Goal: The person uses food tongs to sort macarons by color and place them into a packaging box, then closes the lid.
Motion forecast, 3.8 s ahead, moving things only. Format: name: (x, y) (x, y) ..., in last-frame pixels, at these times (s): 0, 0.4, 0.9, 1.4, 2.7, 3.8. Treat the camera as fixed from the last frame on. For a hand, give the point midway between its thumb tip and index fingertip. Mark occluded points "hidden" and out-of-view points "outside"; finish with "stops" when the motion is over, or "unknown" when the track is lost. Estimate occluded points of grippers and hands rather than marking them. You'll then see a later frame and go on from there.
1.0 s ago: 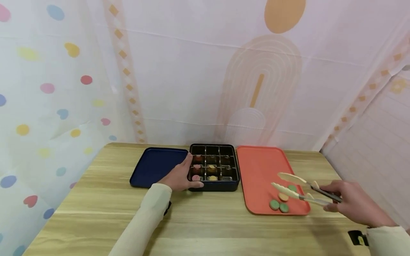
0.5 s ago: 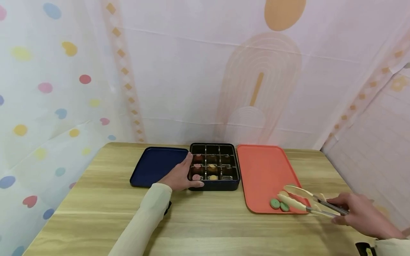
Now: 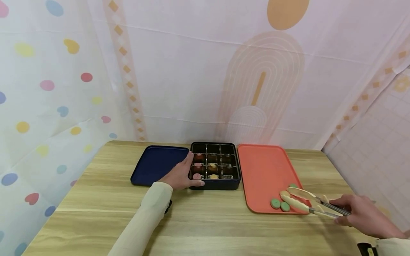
cream and steel food tongs: (313, 205) (314, 205) (314, 206) (313, 206) (304, 194) (280, 175)
yellow-orange macaron: (284, 194) (284, 194) (284, 194) (284, 195) (276, 181) (254, 163)
right hand: (319, 210) (319, 211) (319, 212) (318, 211) (309, 198) (280, 182)

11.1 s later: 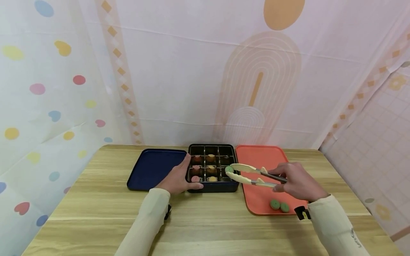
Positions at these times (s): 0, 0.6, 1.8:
green macaron: hidden (229, 172) (225, 180)

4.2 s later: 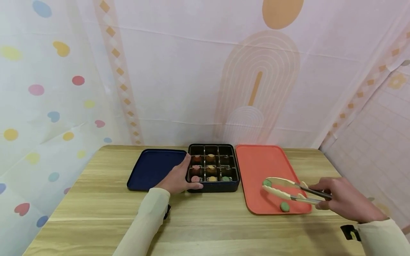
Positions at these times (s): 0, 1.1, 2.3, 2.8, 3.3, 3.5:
cream and steel food tongs: (295, 192) (257, 166) (250, 166) stops
green macaron: (267, 183) (234, 160) (225, 168) (225, 168) hidden hidden
right hand: (300, 197) (260, 171) (250, 170) stops

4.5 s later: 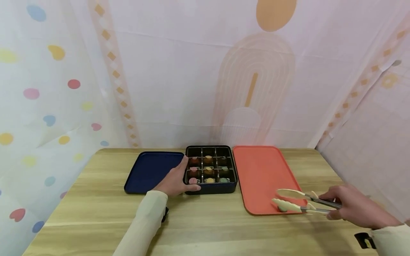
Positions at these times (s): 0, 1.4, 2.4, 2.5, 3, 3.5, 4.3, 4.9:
cream and steel food tongs: (306, 203) (307, 199) (263, 163) (260, 163) (248, 158) (246, 158) (249, 157) (262, 165)
green macaron: (283, 208) (279, 190) (242, 154) (238, 153) (227, 150) (225, 150) (222, 159) (222, 159)
right hand: (309, 208) (312, 202) (265, 168) (261, 167) (248, 163) (245, 162) (248, 162) (263, 168)

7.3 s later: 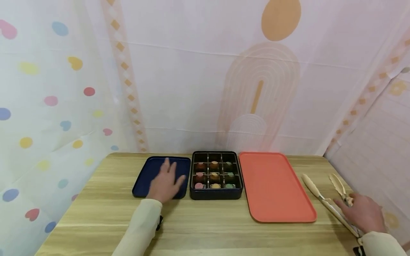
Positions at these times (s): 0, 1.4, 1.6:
left hand: (170, 168) (129, 178) (130, 170)

